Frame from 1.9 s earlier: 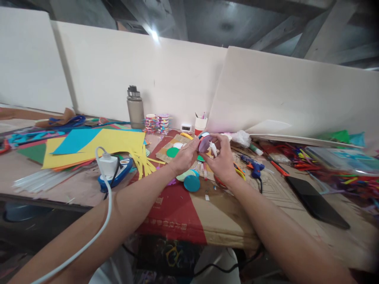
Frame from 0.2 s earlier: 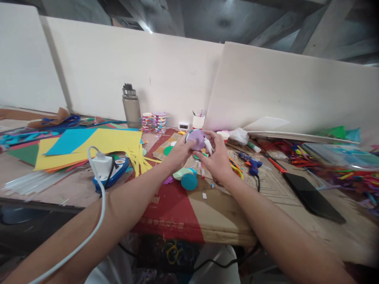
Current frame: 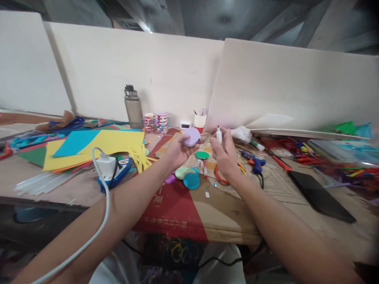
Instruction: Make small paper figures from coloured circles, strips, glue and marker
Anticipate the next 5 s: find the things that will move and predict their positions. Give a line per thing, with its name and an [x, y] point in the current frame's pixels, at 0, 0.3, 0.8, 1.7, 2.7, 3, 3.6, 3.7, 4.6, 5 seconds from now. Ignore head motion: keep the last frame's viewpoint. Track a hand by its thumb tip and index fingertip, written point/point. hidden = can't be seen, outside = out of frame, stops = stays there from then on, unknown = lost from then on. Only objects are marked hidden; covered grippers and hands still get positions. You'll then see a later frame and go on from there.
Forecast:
white marker with red end: [219, 136] [214, 135] [206, 145] [216, 147] stops
right hand: [207, 142]/[212, 129] [210, 138]/[209, 126] [208, 145]/[200, 134] [206, 143]/[208, 144] stops

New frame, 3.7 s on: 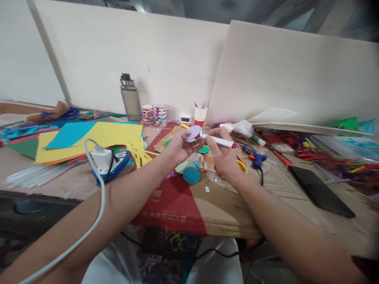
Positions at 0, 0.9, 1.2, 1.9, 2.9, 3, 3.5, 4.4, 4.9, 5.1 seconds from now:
white marker with red end: [219, 140] [218, 142] [217, 143] [212, 146] [213, 148] [213, 148] [218, 145] [226, 144] stops
left hand: [192, 134]/[195, 129] [192, 134]/[195, 128] [192, 134]/[195, 130] [191, 134]/[194, 130] [192, 133]/[194, 131] [192, 133]/[194, 130] [192, 135]/[194, 132] [197, 139]/[202, 132] stops
right hand: [207, 137]/[210, 137] [206, 138]/[208, 139] [205, 139]/[207, 139] [201, 143]/[204, 142] [202, 145]/[203, 144] [202, 145]/[204, 144] [206, 141]/[207, 141] [214, 137]/[215, 135] stops

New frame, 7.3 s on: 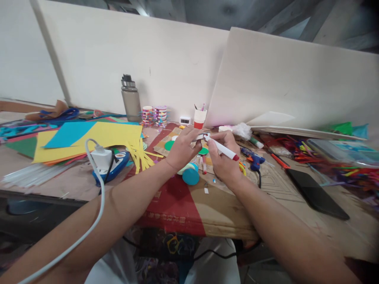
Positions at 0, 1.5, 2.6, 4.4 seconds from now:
purple paper circle with red rim: [200, 138] [204, 137] [201, 141] [192, 157]
blue paper circle with white rim: hidden [200, 135] [194, 149] hidden
white marker with red end: [223, 148] [212, 144] [210, 145] hidden
left hand: [200, 141]/[204, 137] [205, 136]/[208, 136] [199, 141]/[200, 142] [200, 146]/[198, 150]
right hand: [210, 141]/[211, 139] [200, 147]/[208, 134] [197, 149]/[206, 138] unknown

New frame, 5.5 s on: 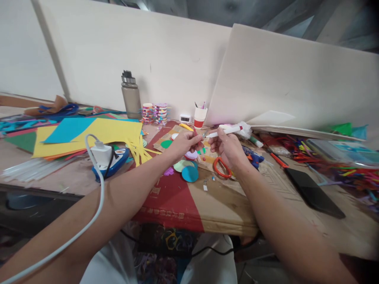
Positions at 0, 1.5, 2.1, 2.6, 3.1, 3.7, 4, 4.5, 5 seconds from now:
white marker with red end: [224, 132] hidden [220, 139] [213, 142] [222, 137] [218, 138] [219, 138] [213, 135] [210, 146]
translucent stick with red tip: hidden [198, 157] [201, 174] [212, 176] stops
left hand: [203, 136]/[201, 143] [210, 144]/[201, 149] [211, 157]/[202, 165] [206, 136]/[205, 139] [195, 127]/[193, 133] [203, 131]/[198, 136] [206, 135]/[200, 137] [198, 130]/[195, 133] [181, 135]/[177, 141]
right hand: [218, 125]/[212, 135] [199, 159]/[198, 152] [212, 142]/[212, 136] [202, 144]/[203, 136] [216, 130]/[213, 133] [212, 132]/[212, 138] [214, 130]/[214, 139] [213, 131]/[215, 135] [205, 153]/[208, 150]

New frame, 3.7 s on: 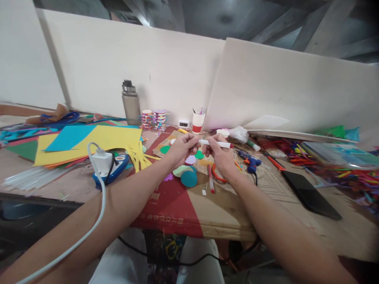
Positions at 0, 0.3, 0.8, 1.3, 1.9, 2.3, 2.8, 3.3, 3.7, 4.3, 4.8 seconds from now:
purple paper circle with red rim: [190, 159] [190, 159] [190, 159] [190, 159] [190, 158] [195, 154] [197, 151] [192, 140] [191, 140] [180, 129] [184, 131]
white marker with red end: [216, 144] [217, 143] [211, 141] [209, 151] hidden hidden hidden [209, 154] [209, 154] [209, 154] hidden
scissors with red and yellow handles: [220, 170] [220, 170] [220, 170] [220, 170] [220, 170] [220, 170] [220, 170] [220, 170] [223, 169] [219, 140] [210, 154]
left hand: [201, 137]/[196, 141] [204, 141]/[198, 142] [196, 136]/[194, 138] [180, 141]/[177, 146] [183, 144]/[179, 151] [191, 140]/[189, 146] [202, 148]/[201, 145] [194, 137]/[191, 134] [193, 140]/[189, 135] [189, 131]/[188, 128] [187, 134]/[184, 127]
right hand: [209, 137]/[210, 143] [211, 136]/[212, 144] [211, 136]/[212, 140] [204, 158]/[207, 155] [189, 161]/[191, 149] [193, 152]/[192, 148] [205, 139]/[197, 147] [216, 138]/[214, 143] [219, 170]/[224, 165] [211, 147]/[214, 139] [200, 154]/[203, 156]

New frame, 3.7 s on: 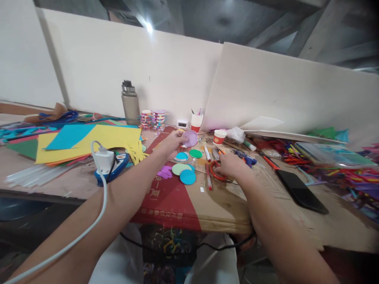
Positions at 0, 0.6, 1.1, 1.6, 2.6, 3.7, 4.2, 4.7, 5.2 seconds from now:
purple paper circle with red rim: [190, 139] [181, 129] [184, 131] [185, 132] [180, 131] stops
scissors with red and yellow handles: [220, 167] [216, 140] [208, 152] [204, 156] stops
left hand: [192, 140]/[188, 135] [188, 131]/[187, 128] [186, 134]/[183, 127] [187, 137]/[182, 130] [186, 135]/[189, 126] stops
right hand: [216, 169]/[221, 164] [209, 147]/[211, 139] [198, 153]/[201, 155] [195, 154]/[202, 166] [196, 155]/[203, 168] [196, 156]/[200, 165] [196, 156]/[200, 166] [196, 155]/[201, 165] [196, 155]/[198, 166]

